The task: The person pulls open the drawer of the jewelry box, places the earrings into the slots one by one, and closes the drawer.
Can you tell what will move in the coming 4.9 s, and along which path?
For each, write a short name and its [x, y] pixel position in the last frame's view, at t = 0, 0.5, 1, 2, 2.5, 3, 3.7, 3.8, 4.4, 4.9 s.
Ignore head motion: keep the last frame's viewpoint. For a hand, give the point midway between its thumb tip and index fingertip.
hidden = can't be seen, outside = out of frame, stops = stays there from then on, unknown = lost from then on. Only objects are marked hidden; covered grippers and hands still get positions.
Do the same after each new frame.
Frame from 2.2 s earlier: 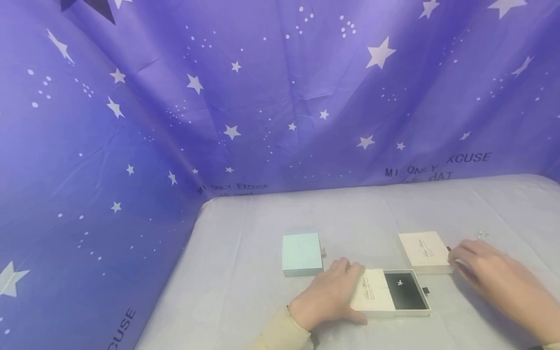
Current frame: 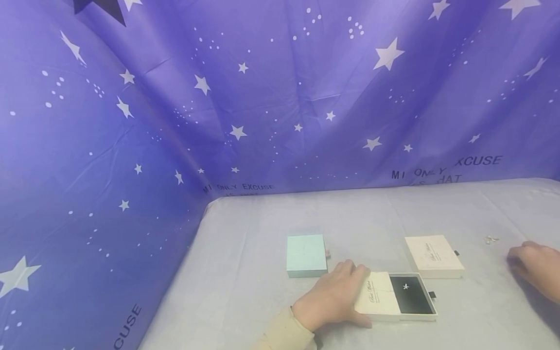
star-shaped earring: hidden hidden hidden hidden [471, 269] [462, 272] [441, 281] [437, 282] [425, 287] [420, 286]

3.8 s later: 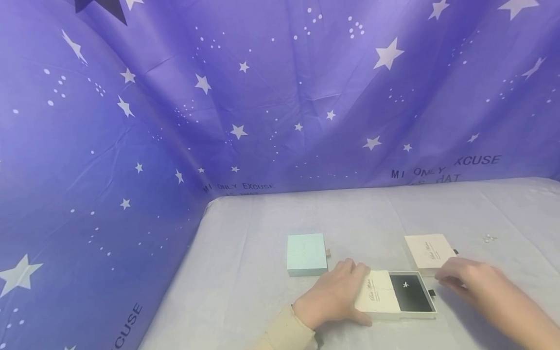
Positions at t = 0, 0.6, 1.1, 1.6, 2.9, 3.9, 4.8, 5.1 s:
star-shaped earring: [437, 280] [425, 285] [420, 284] [410, 289] [407, 299] stops
right hand: [452, 286] [438, 294] [432, 292] [424, 298] [417, 303] [431, 283] [440, 296] [436, 296]

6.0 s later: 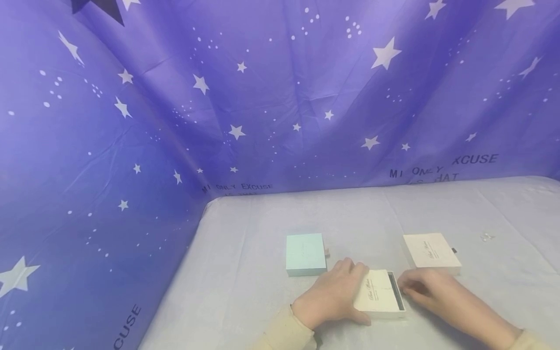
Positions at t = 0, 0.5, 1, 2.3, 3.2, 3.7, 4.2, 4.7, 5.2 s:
cream jewelry box with drawer: [374, 293] [373, 293] [373, 293] [372, 267] [369, 259] stops
left hand: [377, 298] [376, 298] [376, 298] [374, 274] [374, 263] [367, 261] [340, 253] [318, 252] [316, 254]
right hand: [408, 293] [403, 293] [394, 282] [387, 269] [385, 261] [370, 254] [349, 248] [330, 251] [327, 256]

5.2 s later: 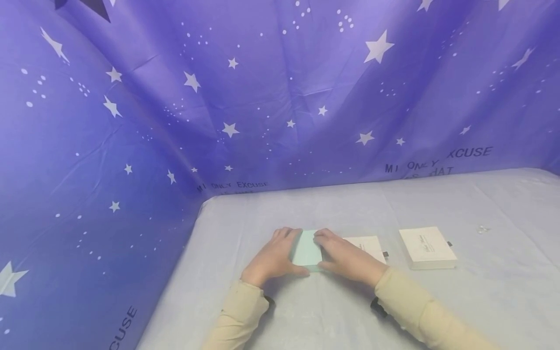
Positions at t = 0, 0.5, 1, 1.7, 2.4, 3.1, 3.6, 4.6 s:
mint green jewelry box with drawer: [304, 250] [306, 246] [313, 250] [324, 274] [334, 298] [335, 299] [335, 299] [341, 300]
left hand: [313, 251] [312, 248] [320, 251] [331, 277] [343, 302] stops
right hand: [324, 253] [325, 251] [336, 254] [349, 279] [358, 305] [367, 300] [363, 304] [394, 307]

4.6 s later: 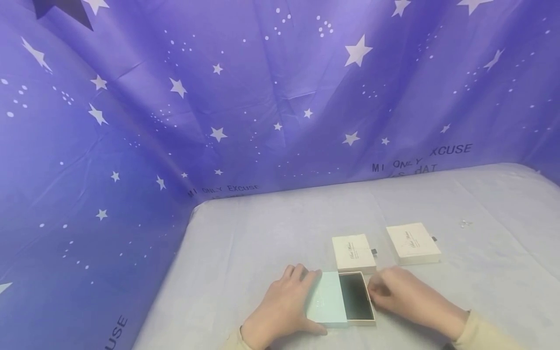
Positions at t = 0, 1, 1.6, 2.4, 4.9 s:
small silver earring: [469, 223] [469, 223] [469, 223] hidden [461, 234]
right hand: [381, 302] [392, 278] [420, 250] [453, 230] [474, 231]

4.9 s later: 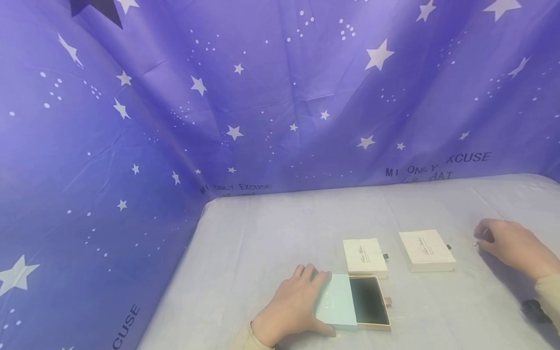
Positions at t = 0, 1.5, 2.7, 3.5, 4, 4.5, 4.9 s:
small silver earring: [478, 243] [466, 246] [436, 256] [420, 269] [407, 277] [392, 280] [384, 284]
right hand: [491, 241] [473, 246] [449, 260] [429, 272] [416, 279] [399, 283] [389, 287]

